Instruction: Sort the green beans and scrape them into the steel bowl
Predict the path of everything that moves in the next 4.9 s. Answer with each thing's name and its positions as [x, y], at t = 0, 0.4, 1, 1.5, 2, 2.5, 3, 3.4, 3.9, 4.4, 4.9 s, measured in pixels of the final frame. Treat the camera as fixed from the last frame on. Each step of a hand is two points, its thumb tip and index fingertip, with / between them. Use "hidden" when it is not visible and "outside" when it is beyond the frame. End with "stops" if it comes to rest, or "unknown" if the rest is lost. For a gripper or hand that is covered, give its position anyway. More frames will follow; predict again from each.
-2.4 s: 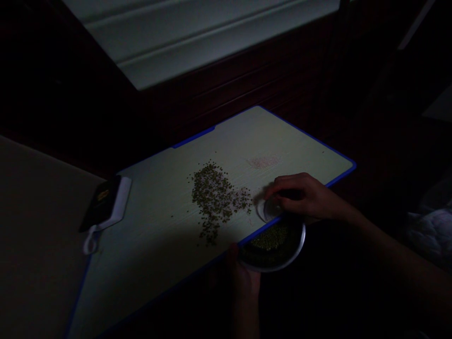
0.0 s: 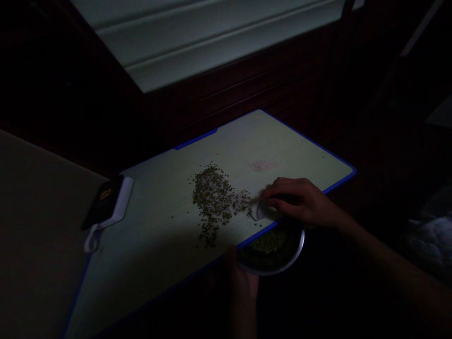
small clear plastic scraper: [263, 210] [260, 212] [259, 216] [261, 219] [259, 219] [261, 216] [257, 201] [257, 203] [256, 206] [250, 209] [263, 210]
right hand: [271, 206]/[259, 202] [272, 206]/[260, 202] [271, 209]/[259, 206] [272, 211]/[258, 210] [270, 214]/[257, 213] [270, 207]/[258, 205] [271, 197]/[258, 193] [270, 197]/[259, 193] [266, 200]/[255, 197] [262, 205]/[250, 201] [272, 201]/[264, 201]

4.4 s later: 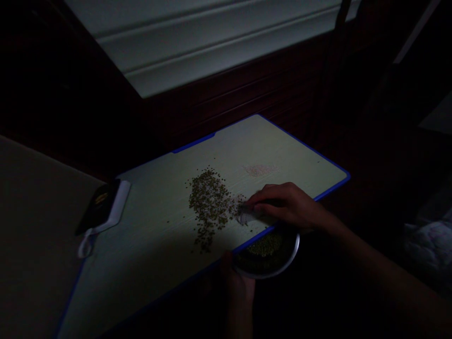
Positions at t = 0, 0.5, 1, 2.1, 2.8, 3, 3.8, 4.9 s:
small clear plastic scraper: [246, 213] [259, 214] [261, 216] [257, 209] [253, 210] [253, 207] [251, 218] [251, 216]
right hand: [258, 208]/[246, 205] [268, 205]/[260, 204] [270, 203]/[264, 205] [269, 200]/[261, 199] [266, 202]/[256, 202] [266, 201]/[256, 199] [265, 209]/[254, 206] [266, 207]/[254, 203]

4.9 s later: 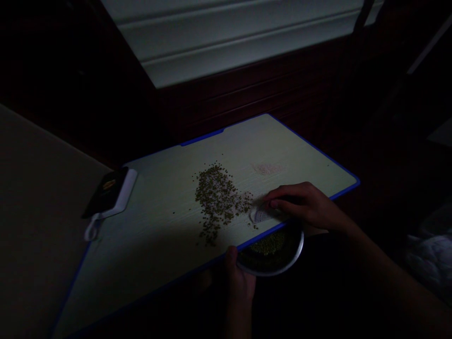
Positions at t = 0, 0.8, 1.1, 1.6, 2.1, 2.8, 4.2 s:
small clear plastic scraper: [258, 214] [260, 213] [260, 214] [261, 216] [261, 215] [260, 213] [261, 229]
right hand: [274, 206]/[263, 202] [274, 206]/[263, 201] [274, 205]/[264, 202] [274, 208]/[263, 205] [275, 207]/[265, 205] [275, 206]/[264, 204] [276, 222]/[264, 219]

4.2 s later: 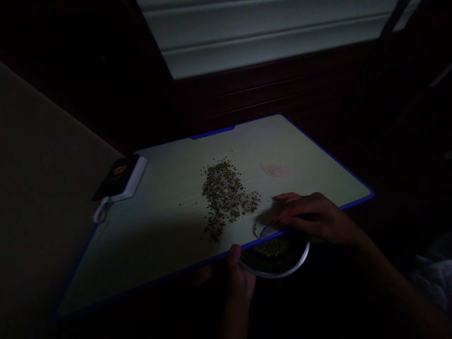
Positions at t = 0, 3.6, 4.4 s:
small clear plastic scraper: [267, 231] [251, 215] [250, 230]
right hand: [283, 225]/[272, 221] [282, 218]/[262, 218] [278, 223]/[265, 229]

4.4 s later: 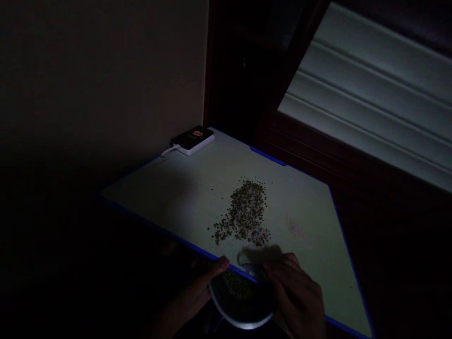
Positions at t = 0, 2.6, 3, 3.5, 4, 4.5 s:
steel bowl of green beans: [242, 294] [233, 303] [234, 296] [236, 288] [236, 281] [237, 280]
small clear plastic scraper: [251, 261] [288, 228] [291, 217] [289, 241] [294, 240] [296, 240]
left hand: [225, 258]/[229, 249] [215, 262]/[218, 263] [219, 260]/[221, 258] [222, 254]/[225, 250] [223, 251]/[226, 242] [224, 250]/[226, 242]
right hand: [275, 278]/[265, 273] [305, 248]/[297, 237] [302, 235]/[297, 224] [301, 266]/[300, 248] [301, 258]/[303, 241] [300, 256]/[303, 239]

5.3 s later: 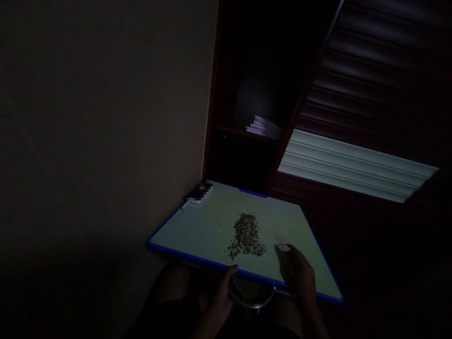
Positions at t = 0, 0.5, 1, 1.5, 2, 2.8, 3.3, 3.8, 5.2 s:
steel bowl of green beans: [251, 289] [251, 289] [249, 291] [250, 289] [249, 294] [223, 285] [238, 290] [236, 291] [216, 283]
small clear plastic scraper: [283, 248] [280, 247] [281, 249] [283, 249] [265, 254] [231, 248] [252, 241] [237, 237] [262, 201]
left hand: [235, 264]/[230, 260] [236, 267]/[236, 264] [235, 269]/[237, 267] [235, 270]/[236, 268] [234, 272]/[236, 269] [210, 262]/[217, 263] [223, 265]/[228, 265] [225, 267]/[228, 269] [200, 267]/[202, 263]
right hand: [288, 258]/[288, 245] [287, 260]/[286, 246] [289, 262]/[289, 250] [290, 262]/[290, 250] [276, 261]/[274, 256] [240, 254]/[237, 255] [257, 245]/[256, 245] [243, 241]/[241, 243] [261, 196]/[263, 194]

